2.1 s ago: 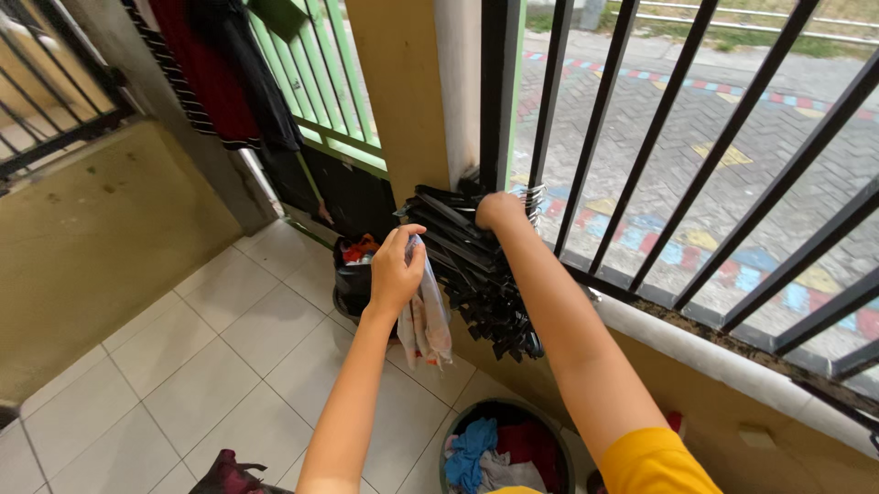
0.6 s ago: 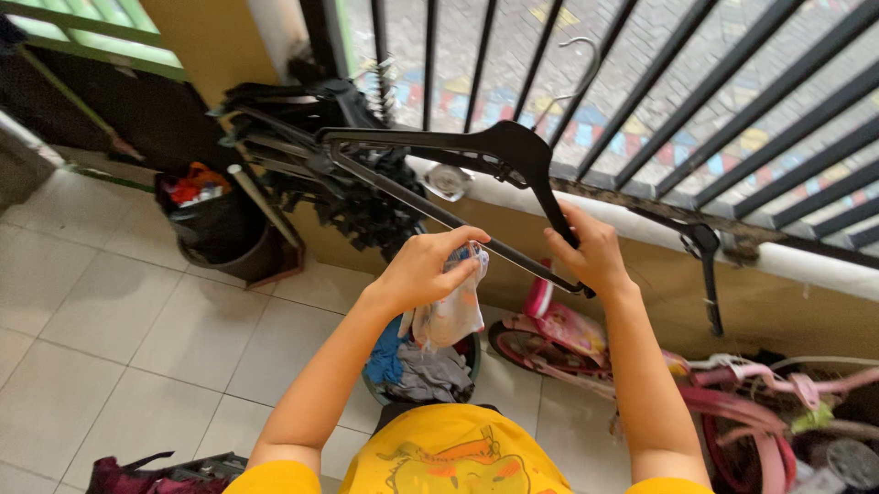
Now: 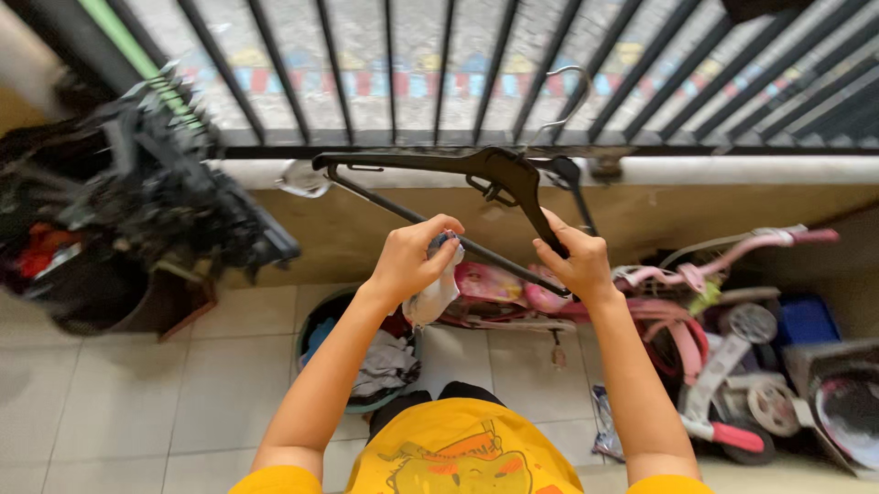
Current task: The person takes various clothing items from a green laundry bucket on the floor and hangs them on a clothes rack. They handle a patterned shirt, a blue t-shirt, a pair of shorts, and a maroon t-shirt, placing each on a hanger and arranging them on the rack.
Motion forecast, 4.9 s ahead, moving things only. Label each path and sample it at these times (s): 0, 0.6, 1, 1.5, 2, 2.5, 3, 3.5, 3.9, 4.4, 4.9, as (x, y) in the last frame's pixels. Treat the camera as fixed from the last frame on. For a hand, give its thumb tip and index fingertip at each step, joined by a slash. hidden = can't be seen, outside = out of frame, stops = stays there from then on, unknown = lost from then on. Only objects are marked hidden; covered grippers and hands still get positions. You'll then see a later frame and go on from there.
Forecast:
black plastic hanger: (497, 169) (663, 195) (751, 220) (873, 254) outside outside outside hidden hidden outside outside
light blue patterned underpants: (434, 285) (584, 286) (647, 272) (722, 265) (833, 288) outside outside outside outside outside outside
left hand: (456, 240)/(456, 229) (619, 241)/(622, 232) (695, 245)/(700, 239) (792, 249)/(801, 246) outside outside outside outside outside outside outside
right hand: (538, 241)/(544, 206) (684, 272)/(706, 242) (747, 295)/(776, 276) (824, 326)/(868, 317) outside outside outside unknown

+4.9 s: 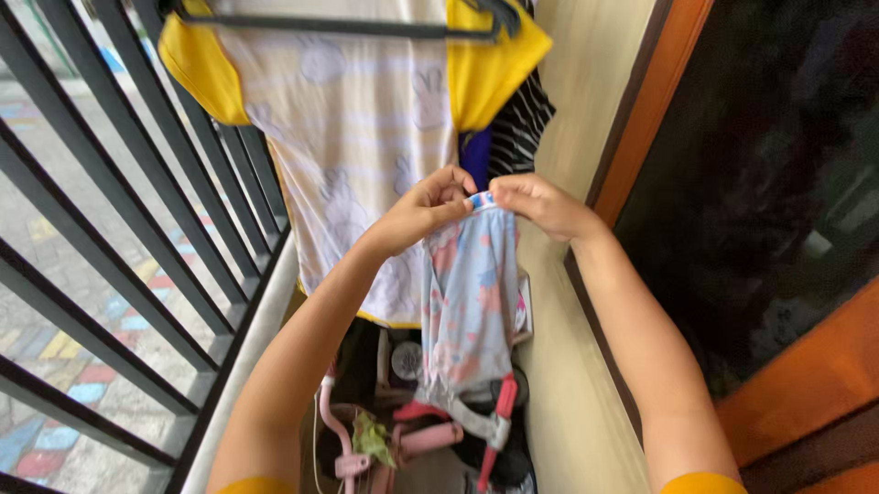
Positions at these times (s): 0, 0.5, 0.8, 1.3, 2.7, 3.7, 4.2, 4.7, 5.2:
light blue patterned underpants: (467, 295) (490, 310) (468, 305) (477, 333) (387, 205) (376, 5) (382, 28) (356, 22) (326, 65)
left hand: (468, 208)/(472, 195) (463, 258)/(454, 239) (451, 267)/(447, 256) (481, 285)/(482, 264) (300, 184)/(293, 163) outside outside outside (260, 39)/outside
right hand: (495, 193)/(498, 212) (544, 240)/(556, 251) (520, 258)/(529, 249) (480, 282)/(491, 243) (482, 164)/(460, 156) outside outside outside (351, 19)/outside

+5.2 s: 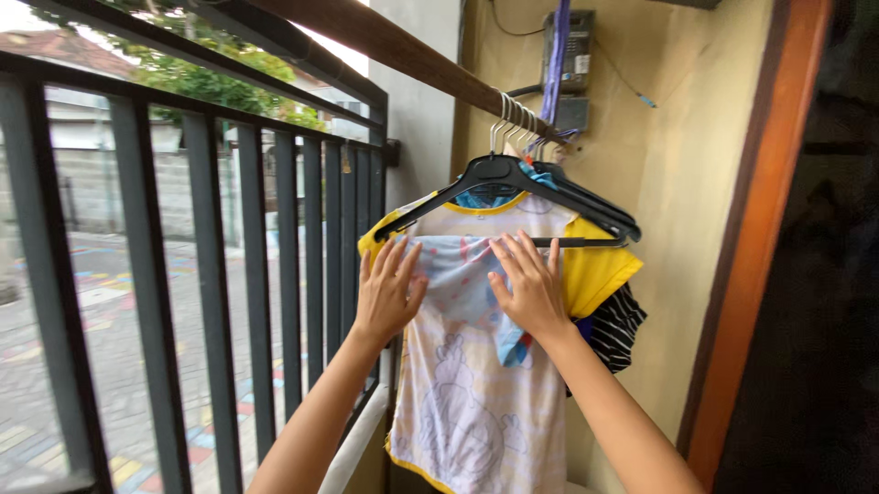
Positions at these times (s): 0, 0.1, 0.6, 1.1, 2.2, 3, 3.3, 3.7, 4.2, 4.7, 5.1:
left hand: (422, 279)/(416, 243) (423, 290)/(414, 255) (387, 389)/(374, 348) outside/(333, 483) outside unknown
right hand: (492, 276)/(493, 243) (487, 289)/(488, 253) (428, 380)/(428, 336) outside/(363, 467) outside unknown

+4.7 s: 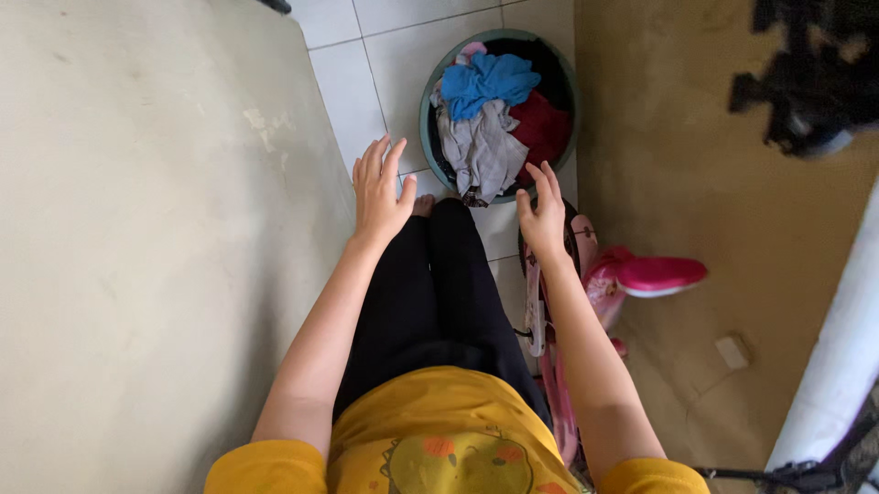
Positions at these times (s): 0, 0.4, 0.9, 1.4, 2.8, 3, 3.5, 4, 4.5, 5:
white and pink patterned underpants: hidden hidden (464, 110) (464, 110) (473, 113) (461, 115) (454, 104) (460, 86) (487, 135) hidden
bright blue t-shirt: (486, 82) (486, 82) (486, 82) (500, 108) (499, 173) stops
left hand: (411, 177)/(402, 141) (423, 158)/(415, 128) (427, 164)/(422, 137) (431, 163)/(427, 138) (426, 174)/(419, 151) (425, 172)/(419, 150) (433, 182)/(428, 157) (448, 211)/(434, 180) (455, 159)/(489, 171) (614, 289)/(636, 231)
right hand: (522, 191)/(530, 163) (524, 153)/(532, 130) (518, 140)/(540, 106) (529, 132)/(535, 119) (491, 135)/(489, 124) (490, 134)/(490, 127) (496, 158)/(499, 155) (525, 171)/(526, 167) (555, 249)/(536, 254) (644, 361)/(721, 317)

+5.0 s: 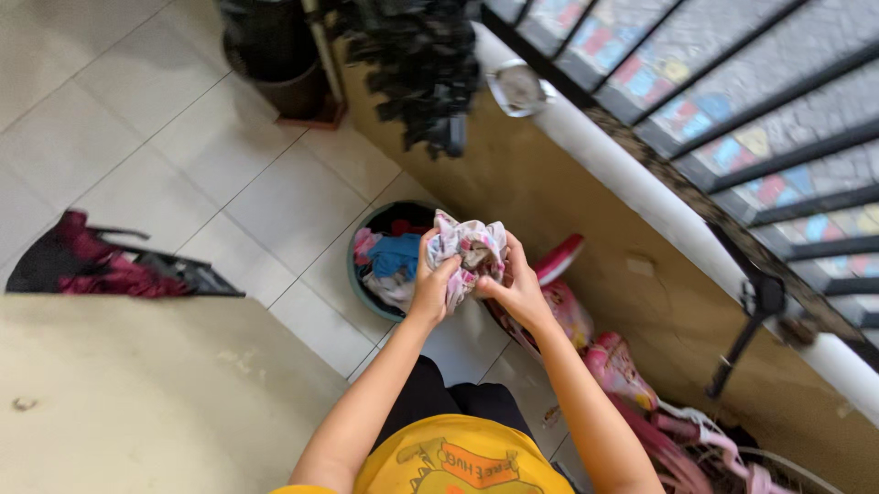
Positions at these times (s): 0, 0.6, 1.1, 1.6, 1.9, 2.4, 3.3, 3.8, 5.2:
white and pink patterned underpants: (468, 254) (718, 314) (855, 447) outside outside outside outside outside hidden
left hand: (457, 258)/(445, 228) (675, 338)/(690, 302) (779, 340)/(805, 349) outside outside outside outside outside unknown
right hand: (480, 276)/(496, 234) (685, 326)/(683, 317) (877, 463)/outside outside outside outside outside outside unknown

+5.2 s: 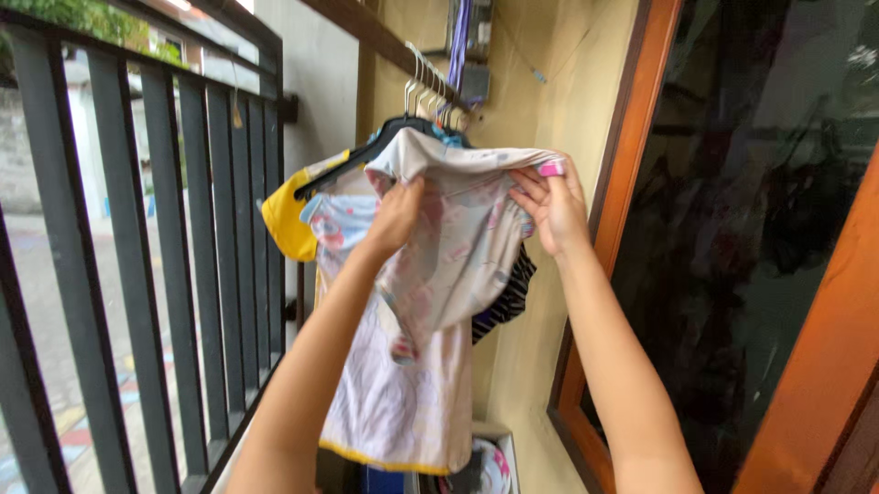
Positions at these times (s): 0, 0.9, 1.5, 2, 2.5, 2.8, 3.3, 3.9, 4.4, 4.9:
white and pink patterned underpants: (453, 226) (434, 260) (431, 250) (420, 284) (420, 284) (420, 284) (420, 284) (420, 284) hidden hidden
left hand: (424, 195)/(425, 184) (454, 196)/(445, 204) (434, 199)/(427, 189) (405, 243)/(394, 203) (364, 333)/(349, 291) (332, 393)/(313, 356) outside outside unknown
right hand: (553, 163)/(543, 153) (452, 191)/(463, 183) (460, 209)/(460, 186) (455, 232)/(453, 197) (413, 316)/(403, 282) (383, 379)/(368, 343) outside/(295, 478) outside outside unknown

